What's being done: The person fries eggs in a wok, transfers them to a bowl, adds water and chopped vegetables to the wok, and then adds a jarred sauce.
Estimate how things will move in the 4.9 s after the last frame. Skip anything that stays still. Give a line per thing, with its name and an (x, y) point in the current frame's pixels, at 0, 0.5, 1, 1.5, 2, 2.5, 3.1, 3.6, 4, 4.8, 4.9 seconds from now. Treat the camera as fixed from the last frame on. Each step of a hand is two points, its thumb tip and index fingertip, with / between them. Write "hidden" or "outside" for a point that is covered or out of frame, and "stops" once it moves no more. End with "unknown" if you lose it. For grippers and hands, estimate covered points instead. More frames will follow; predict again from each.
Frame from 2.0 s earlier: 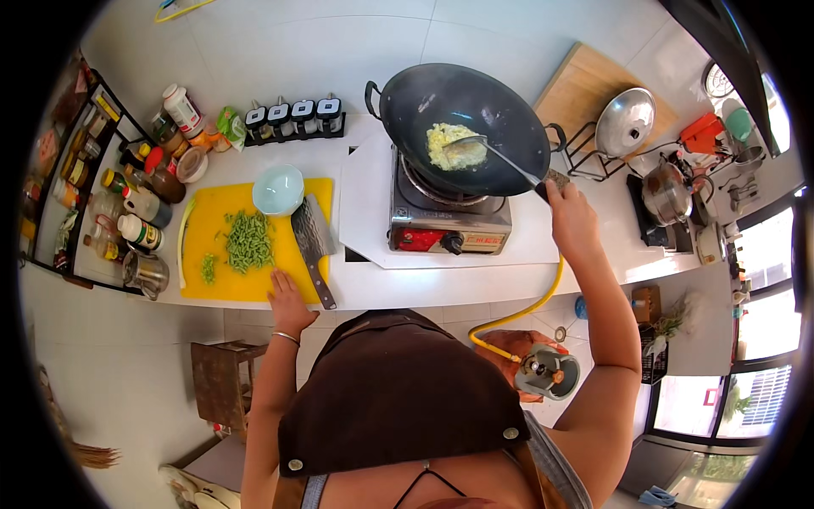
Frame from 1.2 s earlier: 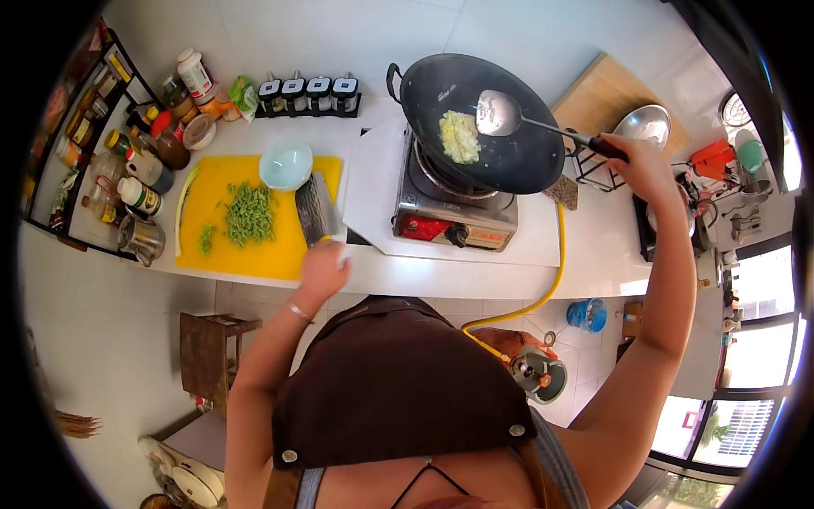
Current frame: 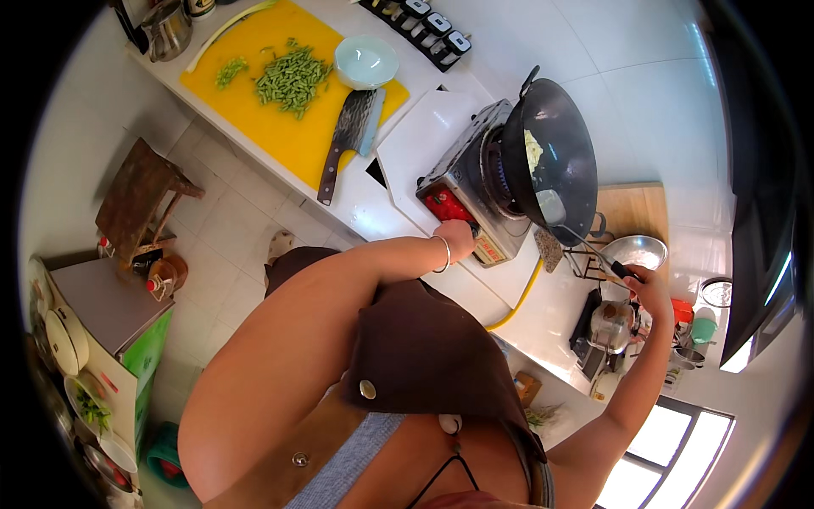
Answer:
metal spatula with black handle: (585, 241) (581, 240) (575, 192) (589, 188) (581, 232) (591, 176) (581, 187) (578, 195) (581, 192) (591, 219) (592, 190)
light blue bowl: (365, 61) (365, 61) (365, 61) (356, 59) (355, 53) (339, 72) (328, 101) (324, 123) (323, 132) (321, 150) (329, 149)
scrambled eggs: (533, 150) (533, 150) (537, 144) (537, 150) (532, 155) (546, 138) (539, 144) (535, 163) (536, 147) (538, 160) (536, 151)
left hand: (473, 241)/(460, 249) (471, 240)/(456, 239) (375, 106)/(376, 111) (340, 72)/(336, 72) (325, 68)/(327, 65) (302, 83)/(308, 84) (286, 105)/(300, 97) (280, 123)/(298, 114) (279, 135)/(296, 126) (277, 149)/(292, 140) (282, 148)/(299, 139)
right hand: (627, 281)/(625, 271) (625, 275)/(622, 271) (610, 230)/(605, 215) (616, 221)/(611, 210) (618, 269)/(613, 249) (615, 215)/(614, 198) (611, 217)/(610, 202) (611, 221)/(607, 203) (617, 224)/(612, 208) (625, 245)/(617, 229) (622, 217)/(616, 202)

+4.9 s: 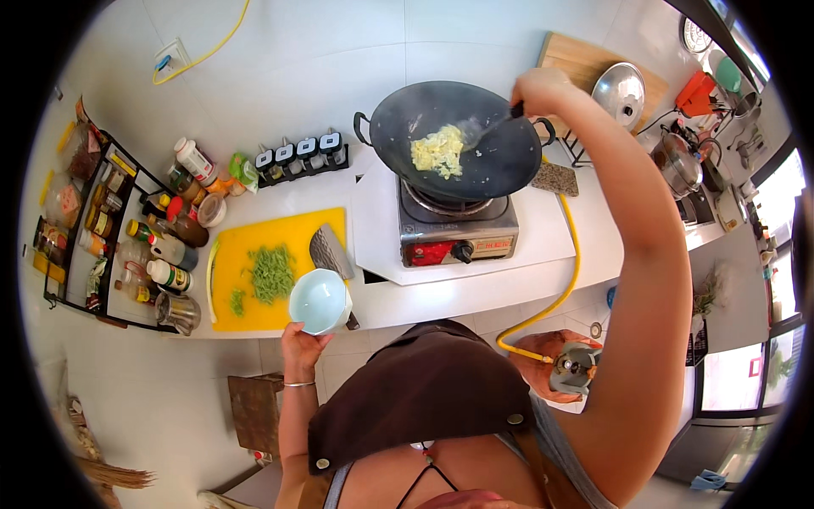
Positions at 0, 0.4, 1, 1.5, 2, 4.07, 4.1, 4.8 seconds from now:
metal spatula with black handle: (493, 125) (532, 145) (464, 147) (508, 125) (522, 121) (479, 111) (481, 107) (469, 119)
light blue bowl: (319, 302) (321, 304) (318, 247) (363, 159) (417, 128) (351, 177) (352, 176) (364, 159)
scrambled eggs: (438, 150) (433, 161) (405, 139) (440, 108) (434, 106) (355, 183) (357, 181) (371, 163)
left hand: (300, 323)/(308, 306) (301, 324)/(310, 308) (288, 264)/(301, 250) (332, 153)/(334, 164) (397, 121)/(398, 132) (318, 192)/(327, 195) (320, 190)/(329, 194) (333, 173)/(345, 177)
right hand: (536, 110)/(521, 106) (584, 122)/(561, 114) (519, 169)/(503, 148) (572, 157)/(555, 135) (612, 172)/(583, 137) (540, 144)/(526, 119) (547, 142)/(533, 116) (576, 166)/(553, 135)

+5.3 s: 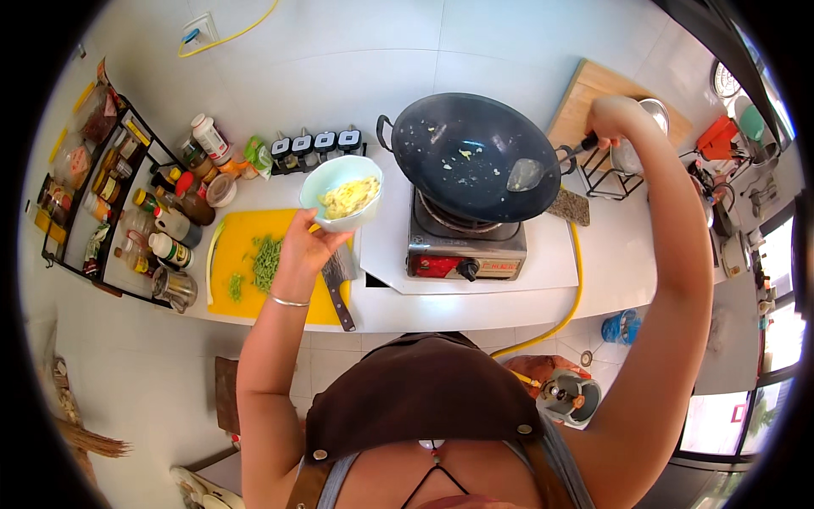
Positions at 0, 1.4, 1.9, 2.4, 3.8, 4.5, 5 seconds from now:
metal spatula with black handle: (560, 158) (488, 160) (490, 135) (448, 180) (550, 185) (545, 186) (546, 196)
light blue bowl: (342, 192) (329, 227) (347, 208) (359, 206) (293, 218) stops
scrambled eggs: (350, 197) (337, 232) (354, 212) (364, 212) (297, 220) stops
stainless steel spouted pot: (174, 288) (174, 288) (174, 288) (174, 288) (174, 288) (171, 298) (213, 226)
left hand: (313, 206)/(328, 203) (302, 243)/(316, 235) (318, 222)/(328, 218) (330, 222)/(338, 220) (178, 285)/(172, 295) (161, 305)/(176, 318) (169, 223)/(169, 245)
right hand: (612, 142)/(593, 135) (549, 174)/(533, 158) (542, 176)/(537, 150) (557, 241)/(526, 222) (573, 274)/(580, 250) (566, 279)/(572, 256) (563, 289)/(577, 258)

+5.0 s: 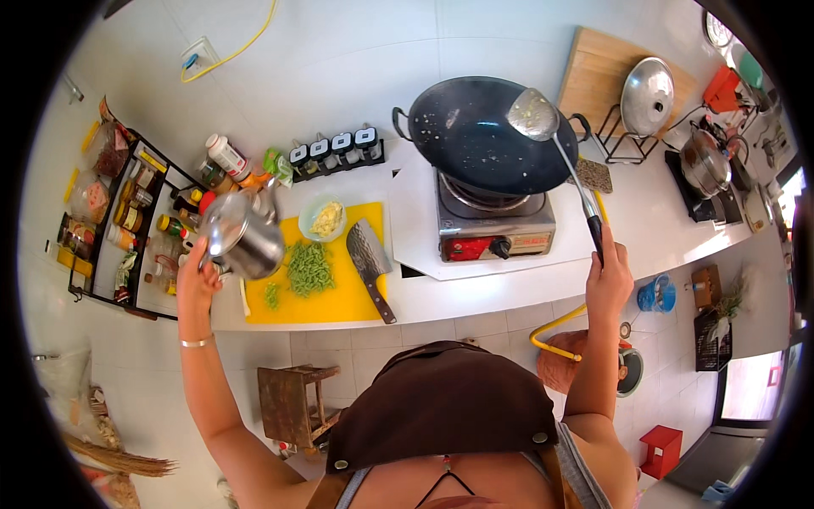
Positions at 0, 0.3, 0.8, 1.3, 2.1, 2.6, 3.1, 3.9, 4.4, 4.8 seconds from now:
metal spatula with black handle: (568, 165) (570, 180) (577, 188) (580, 185) (579, 182) (556, 160) (538, 170) stops
stainless steel spouted pot: (244, 233) (339, 144) (408, 117) (424, 112) (396, 102) (273, 165) (214, 304) stops
cleaver with wooden handle: (369, 261) (369, 261) (369, 261) (369, 261) (369, 261) (369, 261) (369, 261) (375, 272) (303, 300) (289, 304)
small pile of chopped scallions: (271, 295) (271, 295) (271, 295) (271, 295) (271, 295) (271, 295) (271, 295) (271, 295) (271, 295) (294, 255)
left hand: (199, 236)/(202, 257) (302, 109)/(276, 140) (423, 78)/(382, 90) (447, 75)/(403, 83) (379, 45)/(340, 78) (220, 164)/(225, 190) (200, 309)/(214, 326) (207, 320)/(204, 327) (278, 289)/(267, 280) (279, 284)/(271, 276)
right hand: (597, 256)/(607, 223) (604, 268)/(614, 240) (616, 272)/(626, 245) (621, 265)/(630, 240) (619, 260)/(627, 236) (614, 225)/(600, 198) (546, 235)/(534, 210) (403, 313)/(403, 296) (323, 321)/(328, 326) (303, 325)/(310, 329)

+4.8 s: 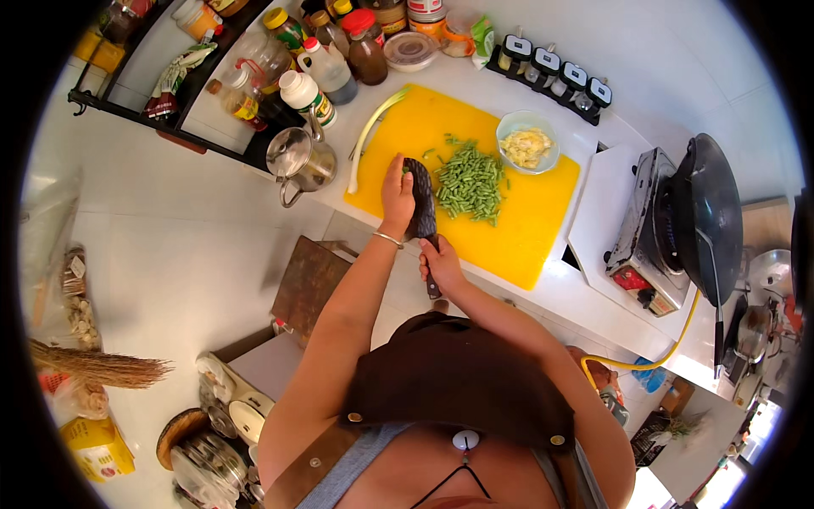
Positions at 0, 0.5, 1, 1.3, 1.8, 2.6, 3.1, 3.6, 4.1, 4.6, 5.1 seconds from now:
metal spatula with black handle: (715, 274) (715, 274) (715, 274) (715, 274) (715, 274) (727, 266) (724, 288) (727, 269) (722, 255) (719, 289) (719, 289)
cleaver with wooden handle: (421, 210) (613, 222) (743, 271) (740, 276) (587, 191) (386, 164) (391, 160) stops
small pile of chopped scallions: (487, 170) (619, 157) (703, 228) (703, 228) (703, 228) (703, 228) (702, 251) (702, 244) (698, 227) (693, 219) (693, 219)
left hand: (411, 173)/(401, 156) (632, 166)/(644, 144) (743, 207)/(743, 202) (723, 249)/(719, 244) (561, 281)/(553, 283) (385, 203)/(368, 217) (366, 206)/(362, 211) (384, 227)/(379, 231) (406, 246)/(402, 249) (547, 259)/(547, 234) (464, 164)/(446, 139)
right hand: (421, 240)/(425, 248) (582, 259)/(581, 263) (730, 286)/(726, 291) (721, 303)/(718, 298) (579, 276)/(579, 244) (722, 320)/(731, 306) (733, 337)/(735, 322) (734, 319)/(736, 308) (725, 305)/(729, 285) (536, 289)/(532, 270) (516, 193)/(519, 185)

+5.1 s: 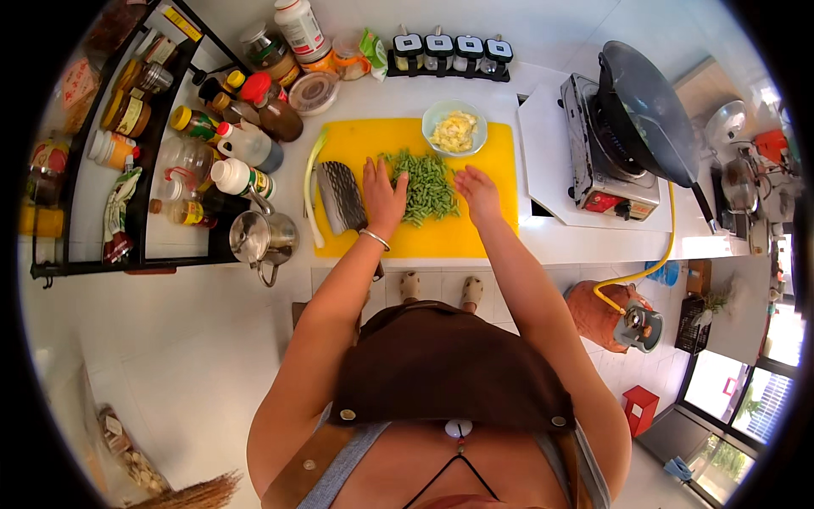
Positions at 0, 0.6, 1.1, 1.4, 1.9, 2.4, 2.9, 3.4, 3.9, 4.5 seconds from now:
cleaver with wooden handle: (341, 201) (341, 201) (341, 201) (341, 201) (341, 201) (341, 201) (341, 201) (365, 203) (506, 234) (488, 204)
pile of chopped green beans: (425, 187) (427, 189) (408, 188) (420, 155) (658, 94) (636, 120) stops
left hand: (406, 175)/(380, 159) (432, 187)/(424, 163) (401, 162)/(405, 155) (414, 121)/(420, 112) (672, 60)/(671, 68) (590, 21)/(585, 30) (325, 218)/(328, 214) (306, 203)/(309, 198) (428, 160)/(430, 144) (412, 242)/(390, 196)
right hand: (465, 177)/(463, 168) (439, 183)/(440, 170) (413, 168)/(411, 158) (430, 127)/(425, 115) (678, 78)/(669, 68) (657, 106)/(648, 93) (392, 243)/(393, 225) (398, 243)/(402, 232) (502, 288)/(508, 276) (492, 245)/(494, 248)

